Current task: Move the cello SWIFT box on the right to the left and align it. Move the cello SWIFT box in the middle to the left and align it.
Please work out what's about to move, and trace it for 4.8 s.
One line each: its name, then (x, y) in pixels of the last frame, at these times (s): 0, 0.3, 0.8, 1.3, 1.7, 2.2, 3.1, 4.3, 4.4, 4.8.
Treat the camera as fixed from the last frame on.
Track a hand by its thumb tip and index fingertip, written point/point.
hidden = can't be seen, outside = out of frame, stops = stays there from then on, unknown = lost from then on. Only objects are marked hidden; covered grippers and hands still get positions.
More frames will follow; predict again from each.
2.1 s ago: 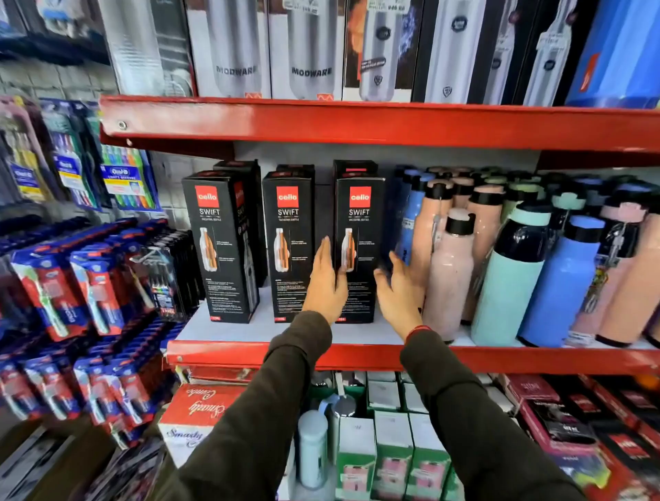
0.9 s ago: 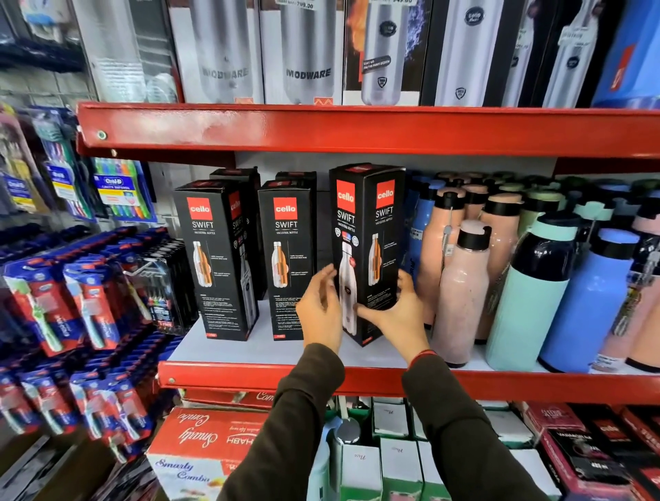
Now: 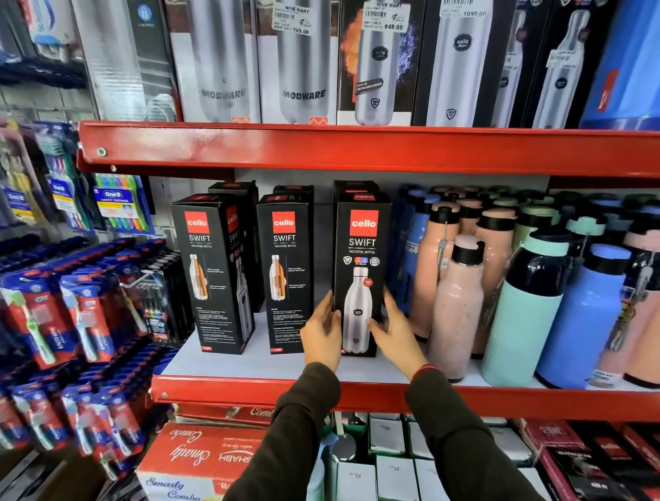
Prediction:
left hand: (339, 315)/(331, 293) (336, 319)/(330, 297) (336, 318)/(330, 297) (335, 322)/(328, 298) (270, 302)/(262, 279) (248, 297)/(267, 295) (255, 310)/(255, 293) (267, 315)/(263, 296) (267, 315)/(263, 295) (212, 306)/(205, 283)
right hand: (368, 321)/(375, 279) (369, 323)/(373, 285) (371, 326)/(380, 293) (367, 324)/(376, 299) (321, 311)/(324, 290) (294, 321)/(308, 301) (277, 329)/(308, 294) (302, 322)/(311, 299) (302, 322)/(311, 301) (260, 312)/(263, 290)

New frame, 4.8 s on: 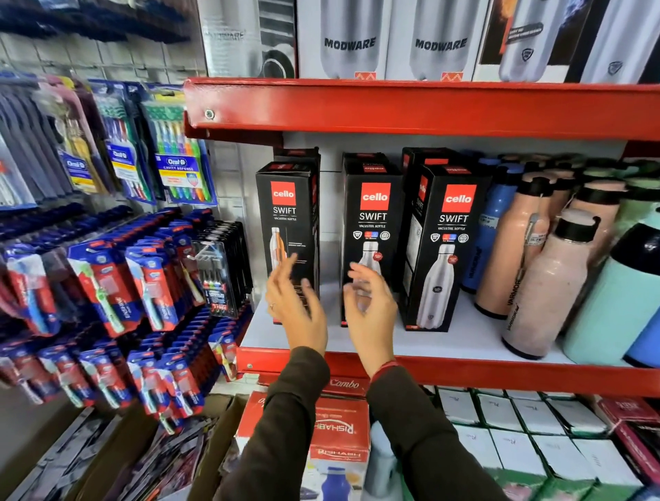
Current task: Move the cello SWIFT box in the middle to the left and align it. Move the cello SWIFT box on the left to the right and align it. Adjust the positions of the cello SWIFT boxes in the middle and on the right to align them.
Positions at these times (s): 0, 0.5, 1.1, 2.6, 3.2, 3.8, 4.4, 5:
black cello SWIFT bottle box: (290, 242) (290, 246) (295, 241) (291, 248) (282, 260) stops
left hand: (302, 281)/(294, 257) (253, 272)/(276, 266) (239, 274)/(262, 269) (268, 286)/(270, 273) (260, 308)/(261, 294) (273, 313)/(254, 295) (349, 279)/(340, 266) (345, 295)/(341, 283)
right hand: (350, 288)/(353, 265) (307, 297)/(314, 272) (277, 292)/(312, 262) (305, 283)/(312, 260) (303, 306)/(309, 281) (356, 299)/(360, 279) (384, 285)/(388, 276) (391, 302)/(392, 291)

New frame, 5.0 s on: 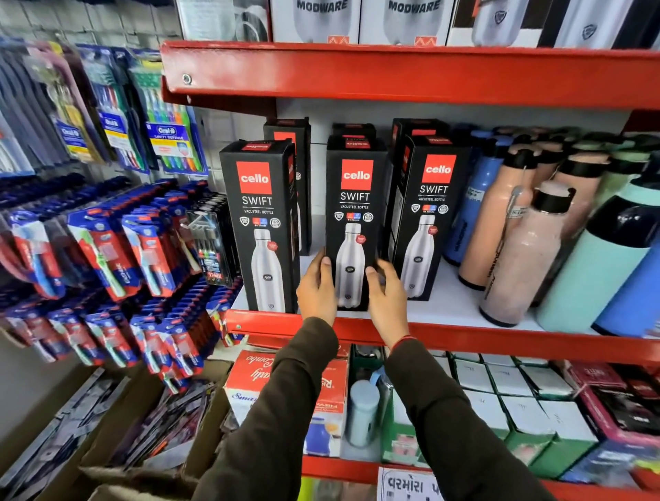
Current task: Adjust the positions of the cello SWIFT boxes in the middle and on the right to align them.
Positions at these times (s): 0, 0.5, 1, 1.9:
left hand: (326, 261)/(324, 251) (324, 272)/(324, 262) (344, 272)/(342, 249) (403, 255)/(396, 247)
right hand: (370, 269)/(373, 260) (372, 284)/(372, 272) (424, 268)/(424, 253) (438, 264)/(440, 252)

